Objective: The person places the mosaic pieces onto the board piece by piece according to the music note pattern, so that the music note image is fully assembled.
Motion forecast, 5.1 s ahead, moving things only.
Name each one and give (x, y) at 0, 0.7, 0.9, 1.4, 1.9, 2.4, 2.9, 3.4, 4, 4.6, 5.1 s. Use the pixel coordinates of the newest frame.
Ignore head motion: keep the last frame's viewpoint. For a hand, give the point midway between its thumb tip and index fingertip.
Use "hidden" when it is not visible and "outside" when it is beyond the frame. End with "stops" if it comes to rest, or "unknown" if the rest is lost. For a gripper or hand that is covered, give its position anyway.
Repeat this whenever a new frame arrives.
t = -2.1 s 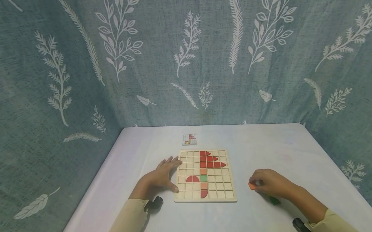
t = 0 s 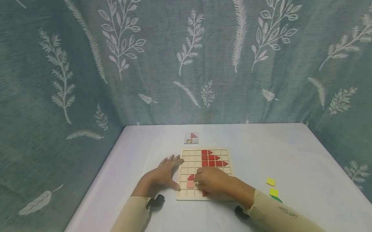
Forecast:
yellow square tile: (271, 182) (271, 182) (271, 182) (271, 182) (256, 176) (218, 177) (200, 183) stops
right hand: (192, 184) (243, 177) (256, 180) (265, 183) (249, 178) (213, 178) (196, 186) (196, 187) (194, 187) (201, 177) (241, 177)

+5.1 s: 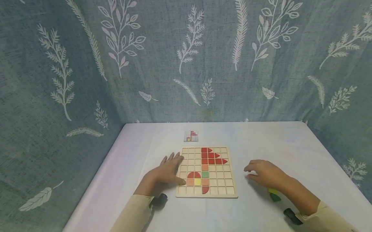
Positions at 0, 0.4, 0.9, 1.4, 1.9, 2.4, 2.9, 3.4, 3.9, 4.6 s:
yellow square tile: (273, 191) (273, 191) (272, 190) (270, 182) (255, 181) (220, 181) (199, 188) stops
right hand: (240, 175) (260, 183) (265, 191) (260, 185) (247, 182) (214, 182) (194, 191) (194, 190) (195, 189) (191, 189)

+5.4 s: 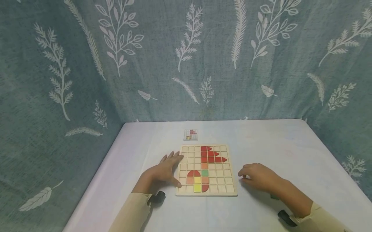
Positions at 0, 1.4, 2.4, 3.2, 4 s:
green quarter-circle tile: (274, 196) (271, 181) (227, 180) (188, 186) hidden
right hand: (235, 178) (262, 184) (219, 181) (181, 187) (184, 187)

